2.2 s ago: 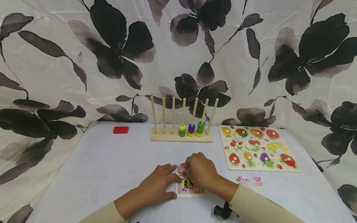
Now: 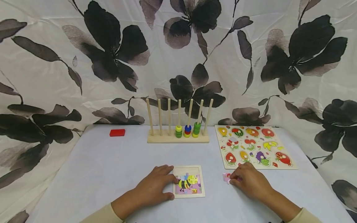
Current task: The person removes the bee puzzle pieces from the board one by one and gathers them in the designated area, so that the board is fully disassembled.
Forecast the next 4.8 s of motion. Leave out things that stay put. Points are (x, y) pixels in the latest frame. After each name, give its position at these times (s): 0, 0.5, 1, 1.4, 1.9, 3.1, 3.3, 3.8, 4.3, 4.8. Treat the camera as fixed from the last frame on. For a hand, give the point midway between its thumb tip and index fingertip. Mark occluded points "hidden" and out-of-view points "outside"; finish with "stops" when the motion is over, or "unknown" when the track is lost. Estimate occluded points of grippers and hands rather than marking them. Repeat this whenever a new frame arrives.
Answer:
yellow bee head puzzle piece: (193, 180) (193, 180) (193, 180) (193, 179) (193, 180) (193, 181) (193, 181) (204, 173) (202, 196) (208, 186)
right hand: (225, 180) (214, 175) (194, 177) (192, 178) (193, 178) (194, 181) (193, 179) (204, 173) (200, 191) (207, 185)

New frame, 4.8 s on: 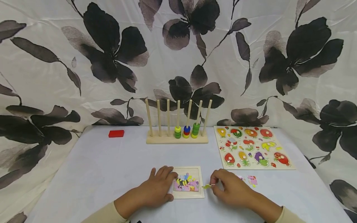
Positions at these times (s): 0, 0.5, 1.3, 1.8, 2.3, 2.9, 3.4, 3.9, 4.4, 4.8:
yellow bee head puzzle piece: (208, 186) (235, 180) (252, 192) (255, 192) stops
right hand: (206, 185) (233, 178) (250, 187) (252, 187) (233, 183) (193, 186) (193, 189) (195, 186) (183, 175) (182, 178)

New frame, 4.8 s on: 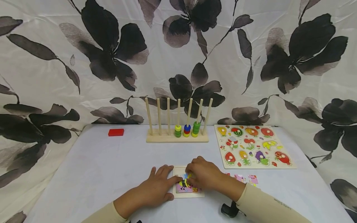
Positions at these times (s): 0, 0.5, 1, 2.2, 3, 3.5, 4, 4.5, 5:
striped bee body puzzle piece with blue wing: (187, 180) (187, 179) (190, 174) (231, 178) (244, 190) (244, 194) stops
right hand: (182, 177) (182, 174) (187, 167) (226, 170) (237, 181) (236, 185) (234, 182) (209, 175) (183, 174)

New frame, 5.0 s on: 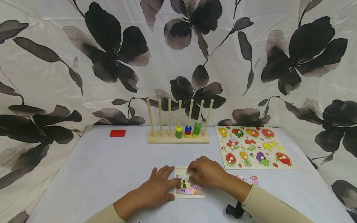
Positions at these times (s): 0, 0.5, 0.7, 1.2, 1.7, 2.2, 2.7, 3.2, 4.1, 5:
pink edge puzzle piece with bee tail: (181, 181) (180, 181) (181, 181) (181, 181) (181, 179) (185, 176) (187, 175) (204, 173) (228, 186) (232, 192)
right hand: (184, 174) (178, 178) (178, 177) (178, 177) (178, 176) (182, 174) (185, 174) (201, 173) (225, 187) (227, 192)

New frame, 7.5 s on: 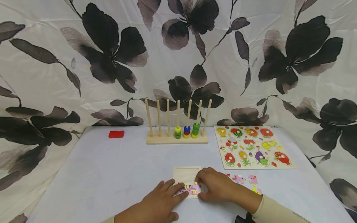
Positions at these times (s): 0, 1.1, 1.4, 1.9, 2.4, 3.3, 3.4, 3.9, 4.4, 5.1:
pink corner puzzle piece with honey pot: (196, 190) (207, 183) (221, 181) (243, 184) (257, 194) (262, 205) (262, 205) (261, 210) (261, 210) hidden
right hand: (192, 188) (201, 183) (215, 181) (235, 183) (249, 193) (253, 205) (253, 205) (251, 203) (223, 185) (192, 188)

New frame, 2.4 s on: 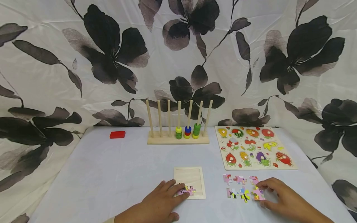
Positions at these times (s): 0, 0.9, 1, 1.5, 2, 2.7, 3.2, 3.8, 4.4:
pink corner puzzle piece with honey pot: (258, 195) (263, 206) (263, 206) (262, 211) (262, 211) hidden hidden hidden hidden
right hand: (250, 194) (255, 206) (255, 206) (253, 204) (224, 185) (193, 188) (187, 191) stops

